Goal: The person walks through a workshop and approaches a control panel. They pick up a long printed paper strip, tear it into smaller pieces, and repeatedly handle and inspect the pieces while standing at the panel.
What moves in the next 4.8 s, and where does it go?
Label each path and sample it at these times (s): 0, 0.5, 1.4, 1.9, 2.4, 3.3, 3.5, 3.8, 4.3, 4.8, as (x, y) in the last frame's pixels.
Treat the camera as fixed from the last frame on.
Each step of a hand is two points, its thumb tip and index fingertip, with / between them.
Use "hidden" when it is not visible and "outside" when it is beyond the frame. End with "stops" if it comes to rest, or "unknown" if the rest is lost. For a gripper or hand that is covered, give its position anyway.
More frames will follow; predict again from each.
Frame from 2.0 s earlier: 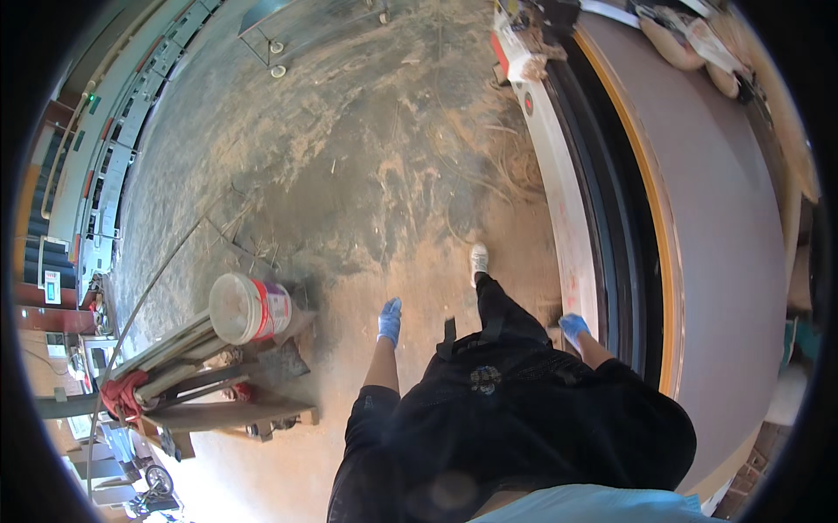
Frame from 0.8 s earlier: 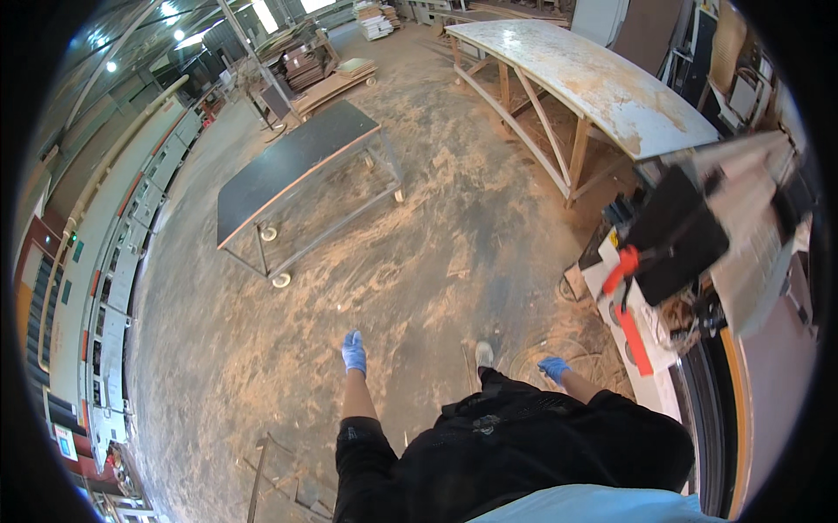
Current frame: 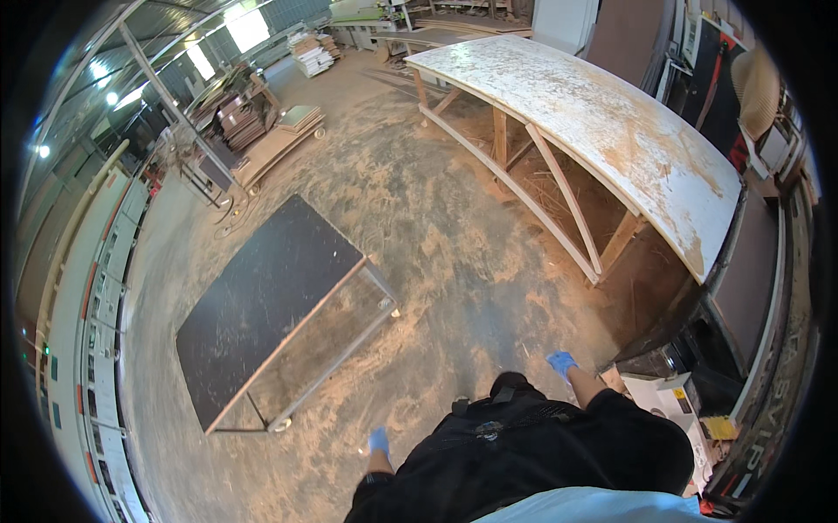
left hand: (384, 428)/(382, 425) (370, 263)/(359, 266) (337, 165)/(338, 168) (348, 161)/(347, 166) (329, 118)/(335, 119) (379, 76)/(379, 78) (409, 58)/(409, 61) (446, 55)/(447, 56) (476, 43)/(476, 42) (506, 39)/(506, 35)
right hand: (545, 358)/(549, 361) (540, 286)/(543, 289) (451, 173)/(456, 178) (407, 106)/(410, 110) (419, 68)/(422, 68) (442, 58)/(444, 59) (444, 59)/(446, 60) (462, 49)/(464, 49) (492, 45)/(496, 45) (520, 45)/(526, 46)

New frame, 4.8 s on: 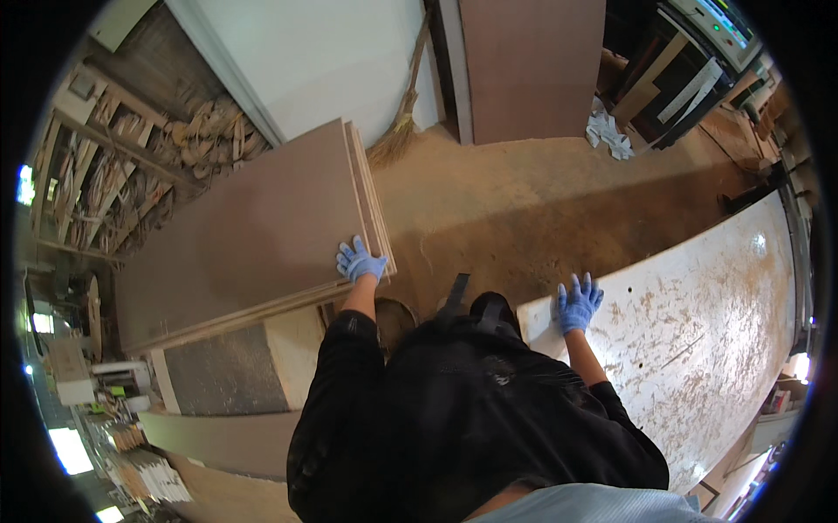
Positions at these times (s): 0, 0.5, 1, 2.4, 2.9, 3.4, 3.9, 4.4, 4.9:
left hand: (383, 257)/(355, 237) (382, 212)/(348, 196) (428, 143)/(410, 133) (610, 132)/(603, 134) (608, 114)/(600, 115) (614, 102)/(608, 106) stops
right hand: (561, 290)/(574, 278) (549, 301)/(552, 297) (564, 249)/(566, 257) (727, 106)/(731, 109) (727, 85)/(731, 84) stops

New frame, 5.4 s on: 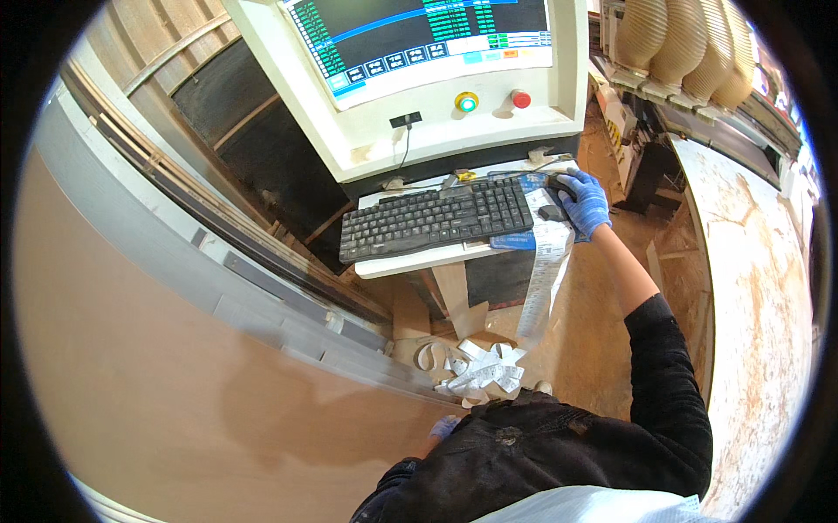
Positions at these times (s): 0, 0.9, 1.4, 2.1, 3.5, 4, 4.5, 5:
black computer mouse: (563, 187) (564, 184) (562, 185) (561, 185) (563, 187) (559, 186) (569, 186) (592, 205)
left hand: (459, 416)/(461, 413) (458, 417)/(462, 416) (461, 421)/(461, 418) (460, 417)/(463, 415) (497, 383)/(497, 381) (491, 393)/(491, 390) (464, 403)/(464, 398) (471, 390)/(472, 382)
right hand: (561, 193)/(558, 177) (566, 193)/(563, 179) (565, 193)/(563, 180) (563, 194)/(561, 180) (561, 195)/(559, 181) (560, 195)/(560, 181) (585, 202)/(589, 187) (615, 418)/(622, 415)

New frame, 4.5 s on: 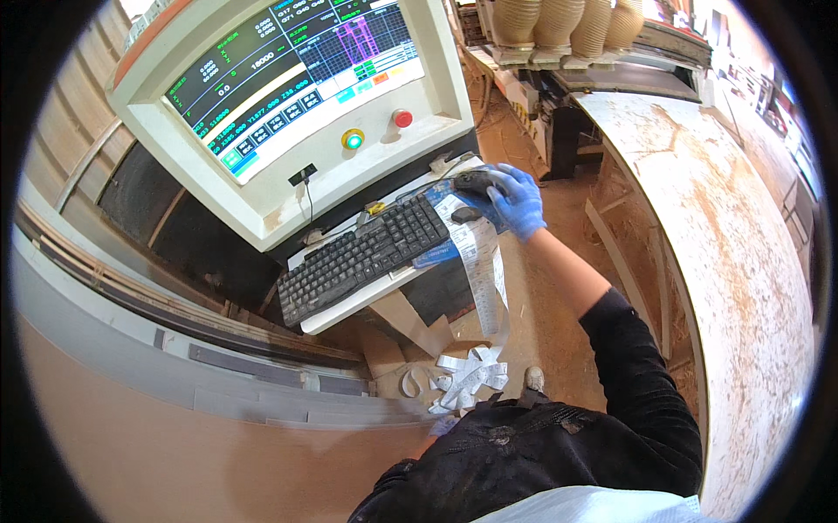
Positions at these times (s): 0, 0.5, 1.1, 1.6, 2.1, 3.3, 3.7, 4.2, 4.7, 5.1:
black computer mouse: (478, 183) (502, 183) stops
small dark paperweight: (466, 214) (466, 214) (466, 214) (466, 214) (466, 214) (466, 214) (466, 214) (466, 214) (466, 214) (484, 208)
left hand: (460, 416)/(457, 412) (461, 402)/(459, 394) (547, 417)/(544, 412) (592, 427)/(589, 424) (599, 406)/(597, 402) (561, 495)/(555, 487) (522, 451)/(517, 444) (496, 280)/(473, 266) (487, 253)/(484, 250) (497, 248)/(487, 239)
right hand: (498, 193)/(498, 177) (607, 380)/(614, 375) (689, 489)/(688, 493) (674, 505)/(679, 505) (593, 513)/(589, 513) outside (594, 484)/(594, 481) (595, 398)/(594, 393) (521, 219)/(516, 204) (484, 215)/(488, 201)

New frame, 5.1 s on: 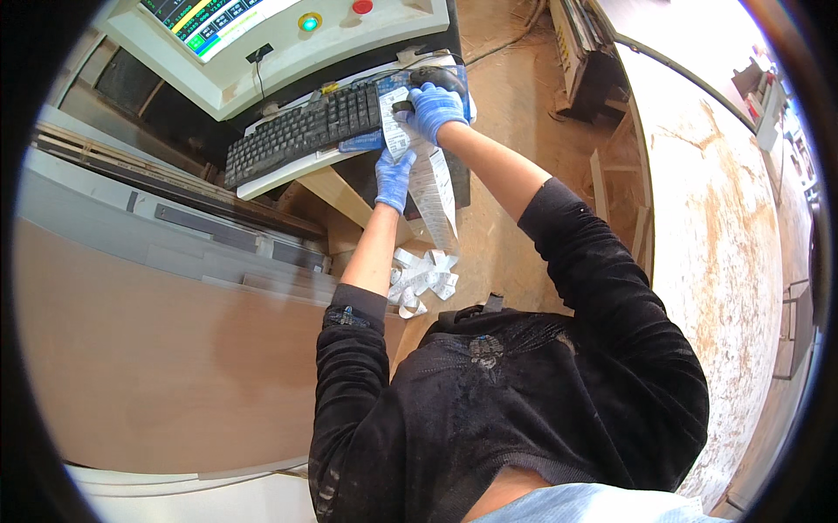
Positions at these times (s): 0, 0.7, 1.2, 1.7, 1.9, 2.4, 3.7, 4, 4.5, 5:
long printed label strip: (416, 173) (381, 206) (295, 266) (217, 315) (184, 351) (197, 374) (370, 304) (419, 297) (545, 236) (583, 235)
left hand: (414, 153)/(407, 140) (353, 204)/(357, 186) (238, 248)/(241, 235) (143, 308)/(144, 290) (102, 351)/(100, 330) (101, 406)/(97, 388) (263, 322)/(256, 312) (307, 298)/(299, 288) (446, 211)/(446, 202) (621, 224)/(623, 217)
right hand: (401, 115)/(414, 101) (402, 138)/(405, 114) (427, 317)/(420, 310) (403, 327)/(402, 314) (359, 320)/(360, 308) (326, 332)/(320, 321) (554, 289)/(554, 282) (597, 292)/(597, 284) (644, 266)/(640, 262) (656, 226)/(648, 218)

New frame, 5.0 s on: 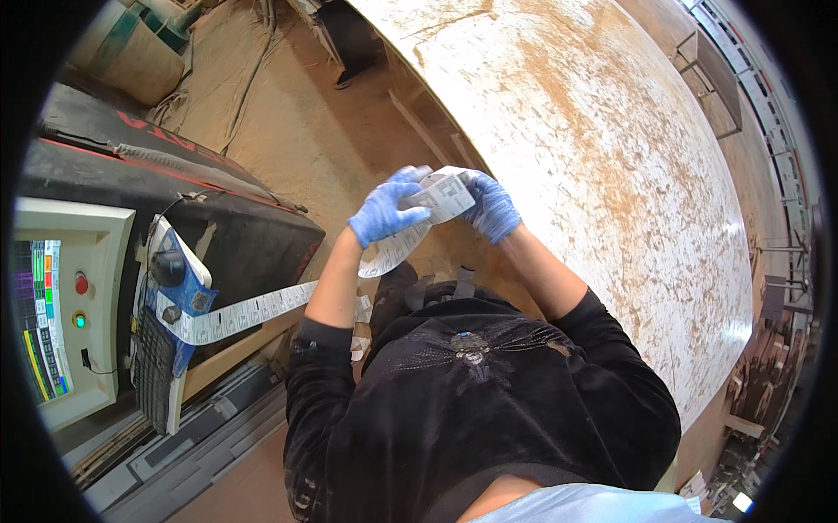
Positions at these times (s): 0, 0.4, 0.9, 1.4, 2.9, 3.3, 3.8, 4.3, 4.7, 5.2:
long printed label strip: (399, 242) (356, 131) (292, 80) (261, 41) (279, 3) (277, 1) (254, 16) (255, 15) outside (248, 10)
left hand: (423, 209)/(424, 195) (330, 97)/(340, 86) (268, 71)/(279, 62) (248, 27)/(253, 25) outside outside (241, 10)/(243, 13) (242, 8)/(244, 10) outside (239, 5)/(244, 4)
right hand: (467, 173)/(453, 170) (409, 97)/(406, 106) (333, 54)/(328, 63) (295, 10)/(290, 16) outside outside outside outside outside outside

